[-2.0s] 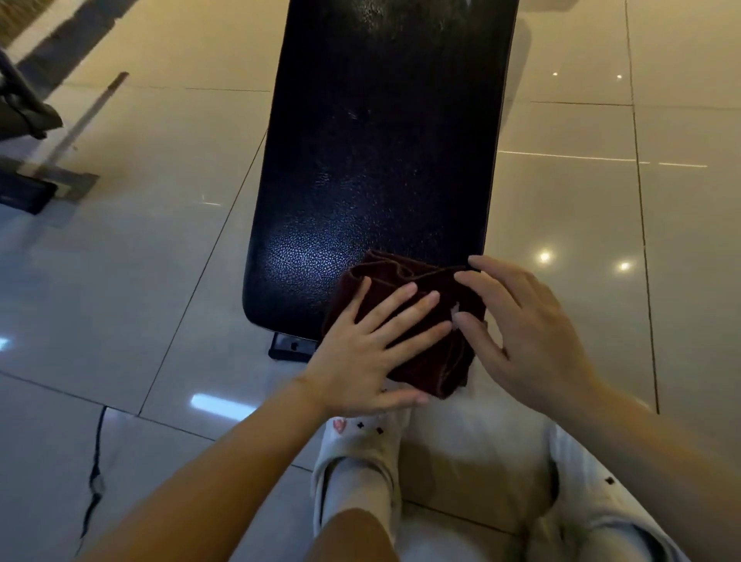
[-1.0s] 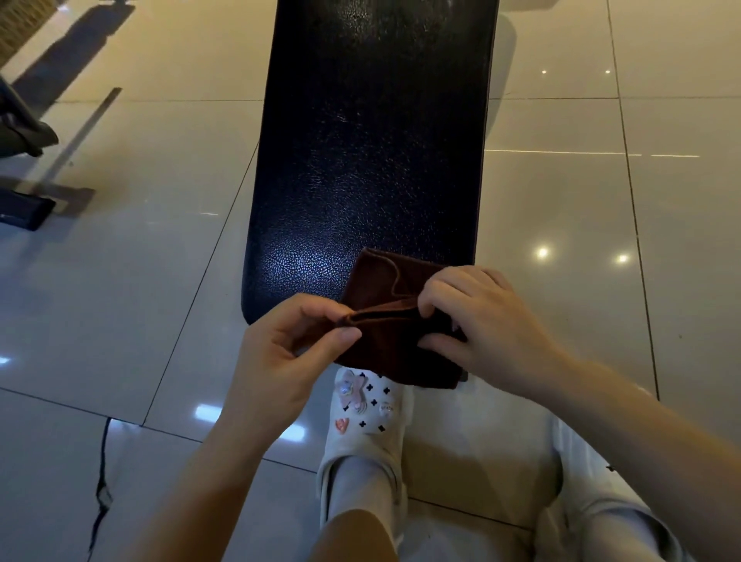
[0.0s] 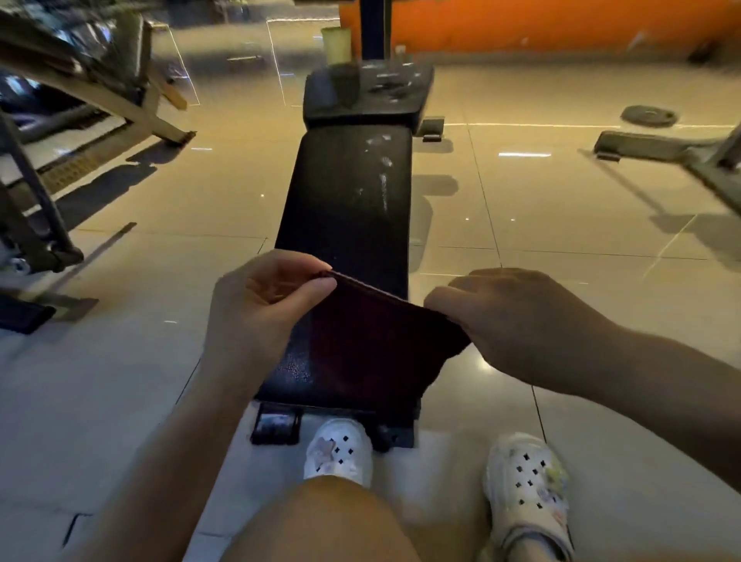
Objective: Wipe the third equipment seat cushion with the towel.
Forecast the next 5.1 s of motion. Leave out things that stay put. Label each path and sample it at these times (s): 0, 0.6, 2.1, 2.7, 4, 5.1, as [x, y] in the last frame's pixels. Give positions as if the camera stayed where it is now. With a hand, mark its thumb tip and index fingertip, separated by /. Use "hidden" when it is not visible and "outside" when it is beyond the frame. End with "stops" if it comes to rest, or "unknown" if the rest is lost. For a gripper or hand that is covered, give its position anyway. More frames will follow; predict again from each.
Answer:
dark maroon towel: [376, 348] [364, 335] [398, 338] [395, 325] [400, 350] [403, 350]
left hand: [335, 282]/[333, 271] [348, 286]/[348, 284] [359, 303]/[363, 280] stops
right hand: [444, 314]/[434, 323] [369, 328]/[379, 303] [385, 322]/[412, 314] [383, 315]/[409, 306] [385, 345]/[413, 331] [391, 348]/[411, 335]

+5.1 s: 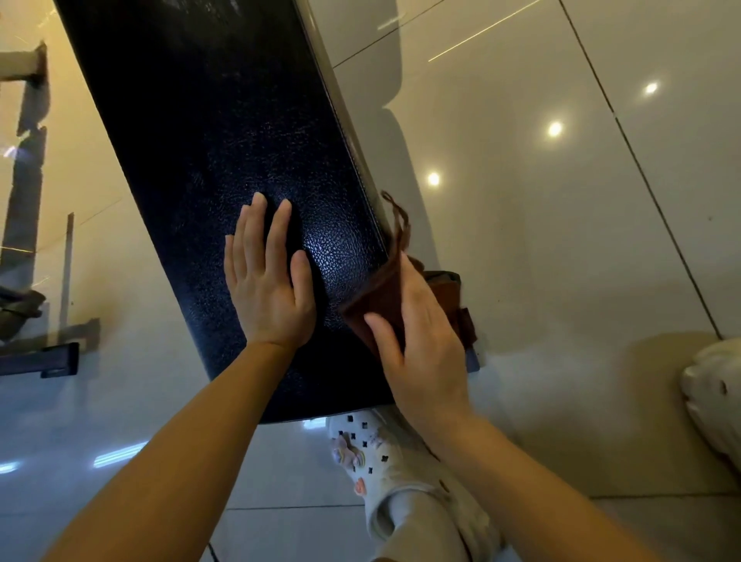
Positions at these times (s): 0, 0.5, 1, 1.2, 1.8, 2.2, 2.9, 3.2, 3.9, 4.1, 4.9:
dark maroon towel: [399, 295] [412, 287] [438, 321] [408, 264] [374, 194] [403, 260] [391, 242] [344, 166] [359, 230] [345, 219] [316, 130]
right hand: [374, 309]/[405, 256] [362, 282]/[392, 229] [384, 341]/[409, 283] [365, 267]/[382, 214] [331, 195]/[356, 134] [358, 291]/[385, 229] [350, 268]/[367, 201] [309, 188]/[329, 105] [334, 270]/[361, 199] [312, 268]/[340, 185] [284, 164]/[316, 75]

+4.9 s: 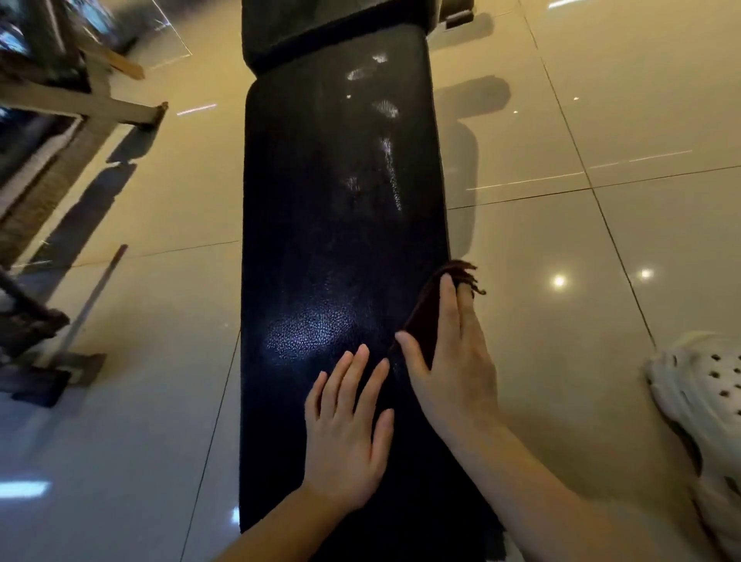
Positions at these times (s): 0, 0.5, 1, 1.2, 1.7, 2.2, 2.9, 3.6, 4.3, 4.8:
dark maroon towel: [435, 315] [473, 352] [474, 332] [470, 316] [475, 291] [476, 274] [463, 215] [462, 181] [469, 213] [474, 208]
left hand: [387, 407]/[382, 358] [419, 272]/[399, 237] [412, 285]/[392, 239] [409, 286]/[392, 240] [400, 284]/[388, 243] stops
right hand: [399, 331]/[448, 276] [399, 386]/[452, 319] [429, 354]/[458, 296] [429, 334]/[448, 288] [435, 300]/[461, 258] [427, 277]/[455, 234] [432, 215]/[454, 175] [433, 206]/[448, 171] [438, 220]/[459, 186] [444, 203]/[475, 168]

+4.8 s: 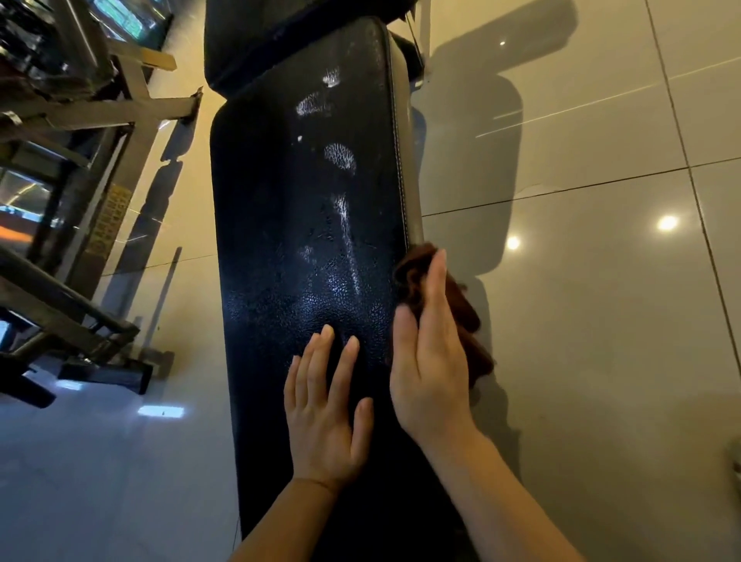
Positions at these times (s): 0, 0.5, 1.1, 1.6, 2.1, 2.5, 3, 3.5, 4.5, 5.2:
dark maroon towel: [442, 307] [435, 273] [409, 166] [436, 166] [437, 151] [441, 188] [430, 148] [434, 84] [421, 97] [441, 147]
right hand: [402, 302]/[446, 247] [394, 272]/[422, 218] [397, 166]/[413, 126] [399, 160]/[412, 127] [395, 137]/[409, 107] [400, 209]/[412, 163] [394, 197]/[408, 144] [390, 79]/[406, 54] [397, 109]/[407, 88] [404, 187]/[419, 144]

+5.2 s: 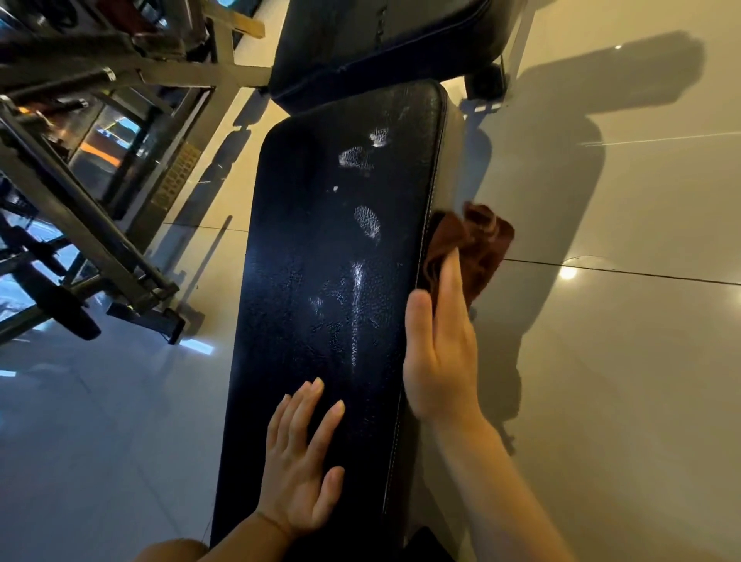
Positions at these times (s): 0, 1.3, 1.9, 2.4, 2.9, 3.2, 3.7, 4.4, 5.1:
dark maroon towel: [469, 249] [432, 318] [400, 486] [442, 473] outside outside outside outside outside
left hand: [340, 444]/[341, 383] [341, 449]/[341, 386] [341, 450]/[336, 392] [342, 448]/[341, 391] outside/[330, 478] outside/[332, 515] outside/[336, 493] outside outside
right hand: [418, 285]/[449, 235] [403, 349]/[432, 298] [377, 508]/[405, 450] [389, 483]/[418, 428] outside outside outside outside outside

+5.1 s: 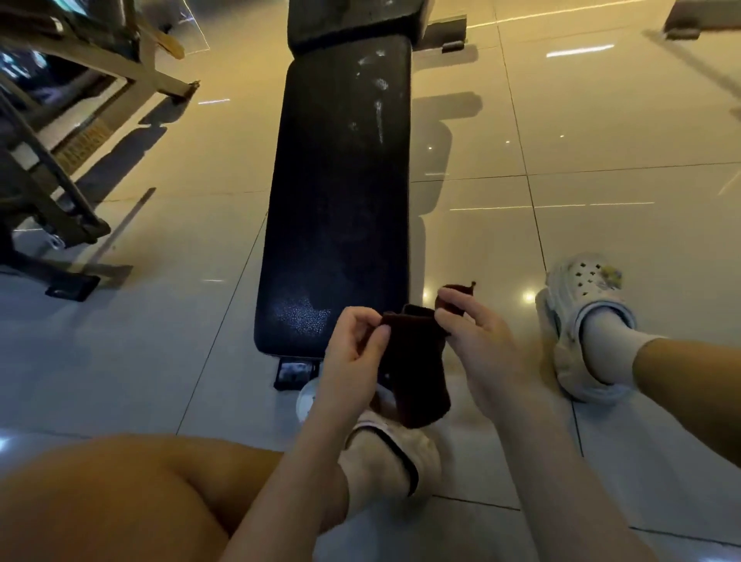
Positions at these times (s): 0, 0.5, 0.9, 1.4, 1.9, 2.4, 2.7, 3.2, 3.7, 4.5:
dark maroon towel: [417, 359] [377, 333] [356, 269] [369, 269] [373, 192] [379, 308] [390, 277] [399, 316] [413, 298] [419, 304]
left hand: [386, 330]/[386, 324] [319, 299]/[318, 291] [336, 191]/[329, 167] [283, 318]/[271, 309] [269, 310]/[253, 308] [273, 331]/[259, 323] [305, 318]/[292, 311] [336, 288]/[323, 273] [350, 271]/[338, 260] [403, 274]/[399, 274]
right hand: [435, 315]/[434, 289] [396, 277]/[403, 277] [393, 214]/[394, 211] [318, 322]/[310, 308] [335, 201]/[344, 174] [333, 361]/[319, 331] [358, 293]/[354, 261] [374, 316]/[408, 294] [383, 287]/[414, 272] [381, 318]/[411, 291]

